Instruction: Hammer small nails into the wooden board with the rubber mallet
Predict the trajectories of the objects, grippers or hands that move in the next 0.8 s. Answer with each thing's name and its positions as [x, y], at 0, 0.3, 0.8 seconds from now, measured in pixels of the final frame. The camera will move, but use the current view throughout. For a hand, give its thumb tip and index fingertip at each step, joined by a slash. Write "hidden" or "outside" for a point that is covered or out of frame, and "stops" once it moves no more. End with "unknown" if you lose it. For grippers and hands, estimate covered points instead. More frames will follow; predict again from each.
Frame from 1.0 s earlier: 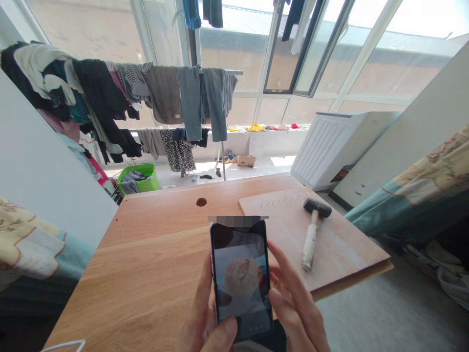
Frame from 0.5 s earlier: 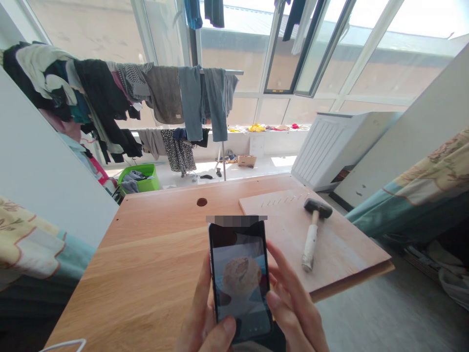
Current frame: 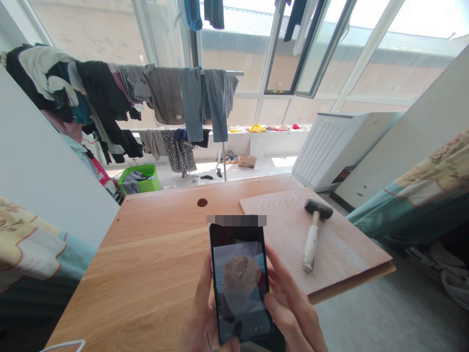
right hand: [267, 294]/[267, 253] [262, 284]/[262, 245] [251, 294]/[259, 247]

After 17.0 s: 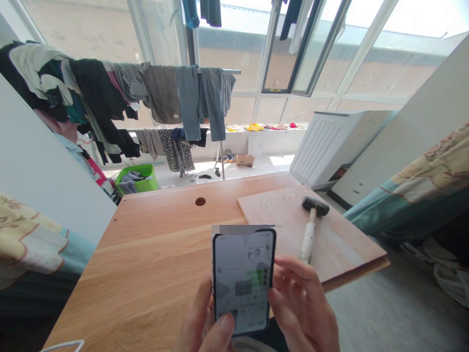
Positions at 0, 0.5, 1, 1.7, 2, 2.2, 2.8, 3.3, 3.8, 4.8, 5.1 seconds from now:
black smartphone: [243, 282] [240, 279] [230, 269] [213, 190] [214, 189] [215, 188] [210, 190] stops
pale wooden board: [304, 238] [304, 238] [304, 238] [295, 239] [294, 240] [284, 242] [241, 247] [236, 244] [236, 248] stops
small metal nail: hidden hidden hidden hidden hidden hidden [218, 209] [218, 209] [209, 207] hidden hidden
right hand: [272, 284]/[273, 263] [272, 292]/[266, 272] [266, 317]/[249, 268] [340, 222]/[342, 221] [341, 224]/[340, 222] [330, 225]/[329, 223] [281, 242]/[289, 230] [281, 212]/[279, 207] [249, 204]/[248, 199] unknown

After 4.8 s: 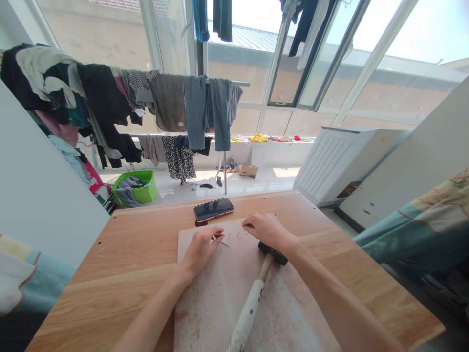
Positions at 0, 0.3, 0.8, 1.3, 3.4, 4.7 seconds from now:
rubber mallet with white handle: [259, 282] [259, 282] [259, 282] [259, 282] [259, 282] [304, 282]
left hand: [222, 236]/[226, 234] [228, 235]/[233, 233] [218, 245]/[223, 251] [213, 267]/[218, 244] unknown

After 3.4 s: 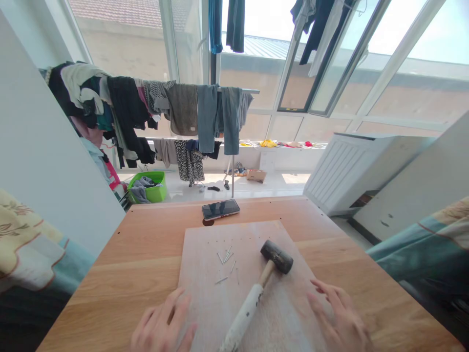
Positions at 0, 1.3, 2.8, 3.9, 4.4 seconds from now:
rubber mallet with white handle: [259, 287] [307, 286] [299, 263] [302, 278] [302, 278]
right hand: [310, 296]/[306, 284] [303, 289]/[298, 274] [289, 258]/[288, 265] [292, 270]/[291, 279] [291, 270]/[291, 281]

